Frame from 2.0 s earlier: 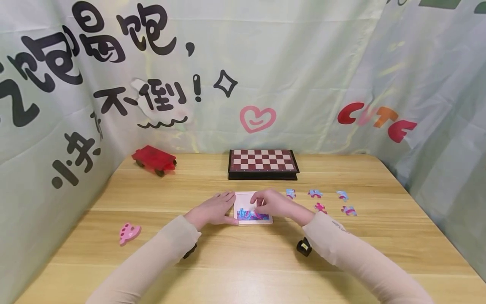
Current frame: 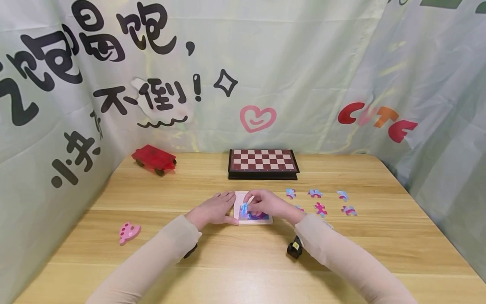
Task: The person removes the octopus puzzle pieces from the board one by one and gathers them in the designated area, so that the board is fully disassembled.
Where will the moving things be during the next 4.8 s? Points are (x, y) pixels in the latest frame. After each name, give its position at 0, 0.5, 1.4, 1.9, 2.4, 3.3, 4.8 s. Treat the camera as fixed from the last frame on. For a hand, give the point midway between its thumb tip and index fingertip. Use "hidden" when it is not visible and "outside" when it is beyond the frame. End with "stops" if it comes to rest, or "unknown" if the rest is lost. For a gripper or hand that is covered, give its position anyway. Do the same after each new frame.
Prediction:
blue and purple puzzle piece: (244, 211) (276, 217) (302, 232) stops
right hand: (250, 207) (282, 213) (306, 228) (306, 228) (287, 217) (259, 212) (261, 212)

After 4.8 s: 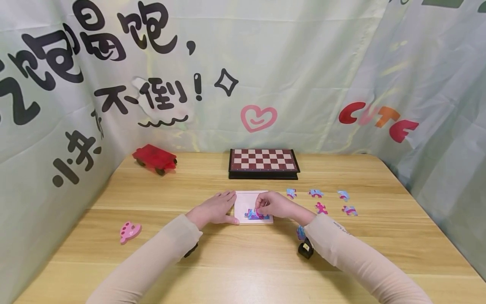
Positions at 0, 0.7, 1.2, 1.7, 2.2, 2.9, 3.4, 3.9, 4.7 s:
purple puzzle piece with pink and blue curves: (253, 214) (280, 207) (318, 225) (330, 234) stops
right hand: (261, 212) (291, 206) (329, 221) (339, 231) (338, 229) (300, 208) (274, 210) (269, 212) (270, 210)

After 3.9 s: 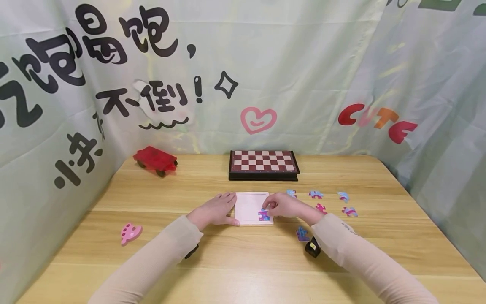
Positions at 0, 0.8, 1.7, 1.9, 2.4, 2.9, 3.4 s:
magenta and blue corner puzzle piece: (264, 215) (263, 215) (271, 211) (282, 210) (324, 213) (354, 229) (363, 232)
right hand: (269, 213) (270, 211) (277, 206) (289, 204) (331, 208) (359, 223) (367, 227)

